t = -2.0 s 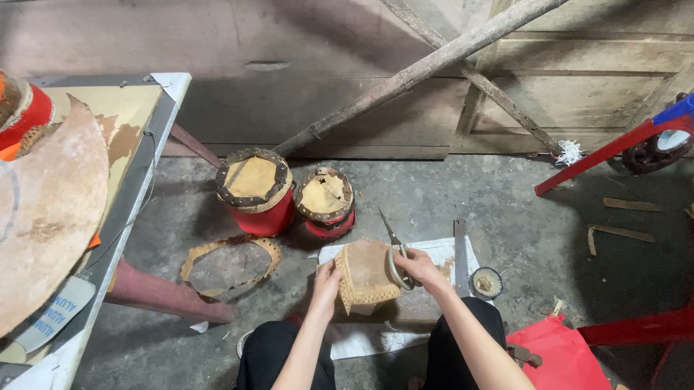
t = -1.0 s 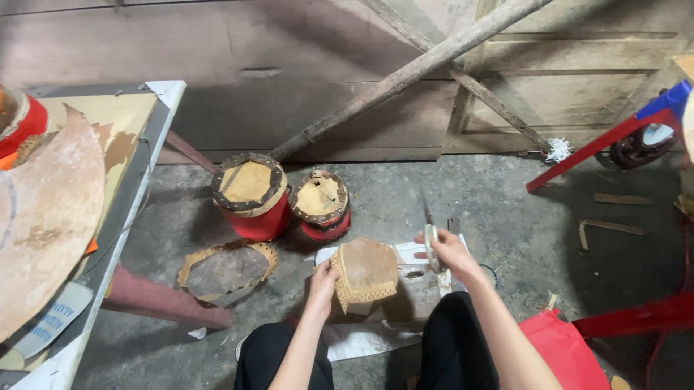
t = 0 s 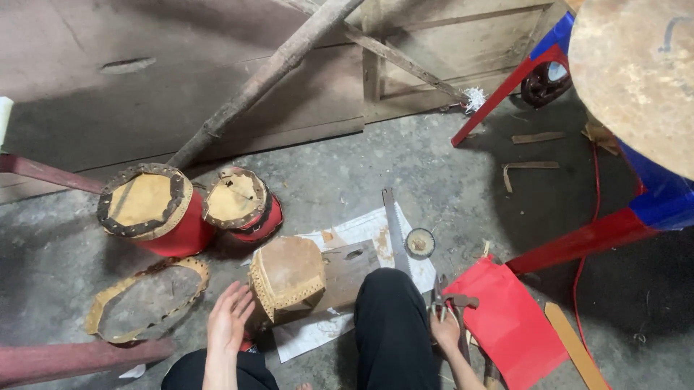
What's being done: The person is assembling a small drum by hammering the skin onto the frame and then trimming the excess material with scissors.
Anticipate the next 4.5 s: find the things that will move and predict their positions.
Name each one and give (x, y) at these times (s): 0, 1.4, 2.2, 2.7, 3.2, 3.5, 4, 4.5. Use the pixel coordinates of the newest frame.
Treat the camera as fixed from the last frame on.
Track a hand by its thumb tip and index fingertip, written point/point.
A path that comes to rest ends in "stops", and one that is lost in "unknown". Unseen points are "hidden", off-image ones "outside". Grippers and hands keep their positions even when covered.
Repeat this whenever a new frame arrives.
left hand: (233, 296)/(237, 283) (135, 324)/(139, 301) (94, 388)/(102, 362) outside/(109, 378) outside/(145, 369) (136, 389)/(144, 369) (149, 342)/(155, 337) (158, 312)/(162, 310)
right hand: (432, 313)/(438, 311) outside (315, 372)/(298, 369) (323, 385)/(313, 384) (364, 349)/(365, 347) (368, 339)/(368, 342) (272, 327)/(261, 321) (269, 306)/(258, 292)

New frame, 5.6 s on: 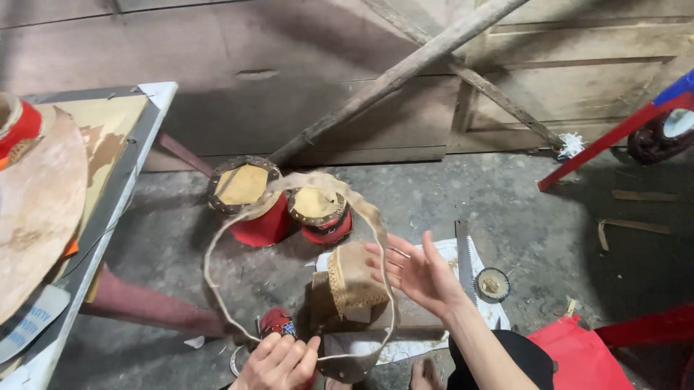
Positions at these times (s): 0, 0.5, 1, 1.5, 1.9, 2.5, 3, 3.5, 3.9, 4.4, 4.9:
large metal scissors: hidden hidden hidden hidden hidden hidden hidden (502, 345) (502, 345) (504, 362) (542, 335)
ring of leather offcut: (300, 271) (324, 275) (358, 292) (364, 307) (319, 303) (218, 255) (227, 259) (252, 271) stops
left hand: (309, 344)/(315, 341) (341, 368)/(341, 350) (260, 303)/(249, 273) (285, 288)/(289, 270) (241, 277)/(254, 270) (213, 305)/(224, 309) (204, 299)/(202, 312) (166, 290)/(159, 281) (176, 304)/(166, 292) (194, 312)/(188, 296) (307, 314)/(306, 301)
right hand: (426, 232)/(379, 237) (406, 244)/(394, 254) (419, 242)/(411, 254) (412, 249)/(406, 255) (409, 259)/(394, 253) (422, 250)/(407, 252) (425, 249)/(411, 248) (545, 286)/(535, 280) (501, 359)/(509, 370) (497, 375)/(504, 388) (531, 349)/(524, 329)

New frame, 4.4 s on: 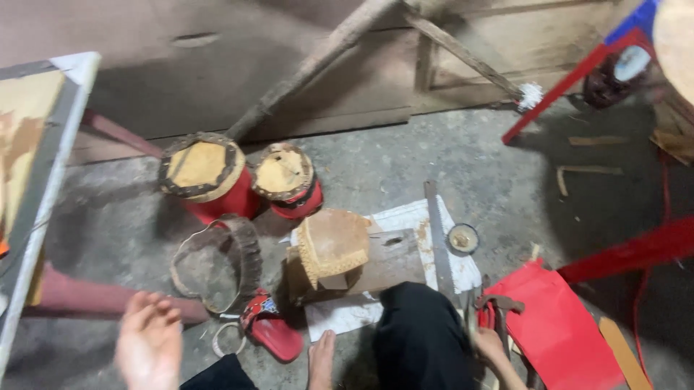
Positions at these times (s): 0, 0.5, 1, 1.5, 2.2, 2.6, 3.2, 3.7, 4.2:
large metal scissors: (471, 316) (496, 290) (344, 315) (336, 297) (339, 297) (339, 295) (330, 288) stops
left hand: (148, 310)/(139, 294) (275, 297)/(273, 283) (300, 279)/(300, 269) (307, 274)/(307, 266) (315, 278)/(314, 273) stops
right hand: (466, 329)/(473, 339) (491, 303)/(484, 285) (381, 319)/(368, 344) (357, 321)/(371, 327) (353, 316)/(366, 322) (353, 316)/(366, 320) (348, 305)/(367, 319) (340, 304)/(363, 314) (341, 304)/(362, 315)

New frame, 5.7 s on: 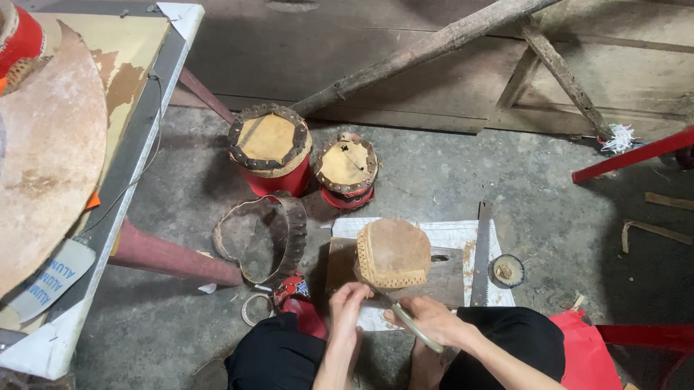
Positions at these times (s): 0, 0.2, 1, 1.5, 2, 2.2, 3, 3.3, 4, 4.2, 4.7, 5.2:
large metal scissors: (400, 313) (400, 313) (400, 309) (397, 311) (398, 311) (398, 311) (467, 311) (518, 296) (541, 284) (534, 285) stops
left hand: (366, 291)/(369, 287) (366, 291)/(369, 286) (364, 290)/(368, 287) (364, 289)/(368, 289) (365, 288)/(367, 288) (364, 288)/(367, 288) (308, 295)/(312, 282) (235, 317)/(235, 307) (297, 310)/(285, 298) (370, 263)/(342, 234) (374, 265)/(345, 234) (377, 259)/(342, 230)
right hand: (384, 318)/(406, 329) (386, 316)/(408, 331) (388, 315)/(408, 332) (380, 315)/(405, 331) (381, 314)/(401, 332) (383, 313)/(402, 332) (491, 305)/(472, 348) (548, 283)/(513, 323) (563, 271)/(541, 293) (550, 274)/(534, 297) (541, 276)/(529, 294) (541, 276)/(531, 292)

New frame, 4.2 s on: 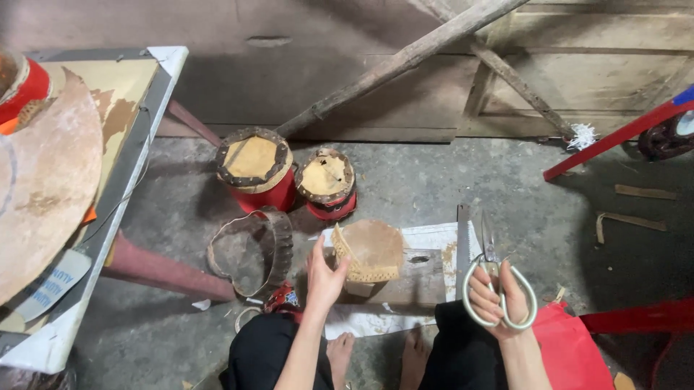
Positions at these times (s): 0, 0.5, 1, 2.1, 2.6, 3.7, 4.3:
large metal scissors: (493, 271) (491, 266) (494, 268) (370, 226) (358, 245) stops
left hand: (347, 262)/(321, 238) (356, 266)/(328, 239) (358, 260)/(325, 236) (336, 263)/(324, 240) (340, 254)/(336, 246) (340, 260)/(336, 247) (341, 261)/(332, 237)
right hand: (507, 259)/(493, 281) (499, 262)/(489, 279) (499, 261)/(491, 277) (374, 243)/(379, 237) (357, 266)/(364, 256) (357, 260)/(359, 256) (358, 259)/(361, 254)

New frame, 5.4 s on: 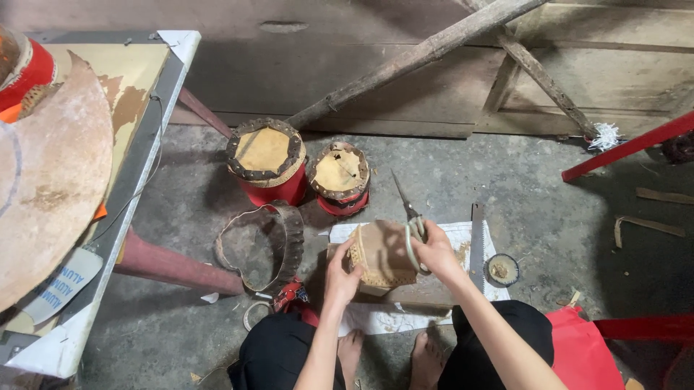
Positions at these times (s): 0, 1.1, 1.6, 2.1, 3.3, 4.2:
large metal scissors: (412, 220) (374, 255) (387, 248) (512, 235) (530, 336) (547, 333)
right hand: (399, 239)/(405, 233) (371, 279)/(375, 270) (388, 264)/(390, 259) (506, 248)/(511, 241) (526, 343)/(533, 351) (543, 340)/(553, 336)

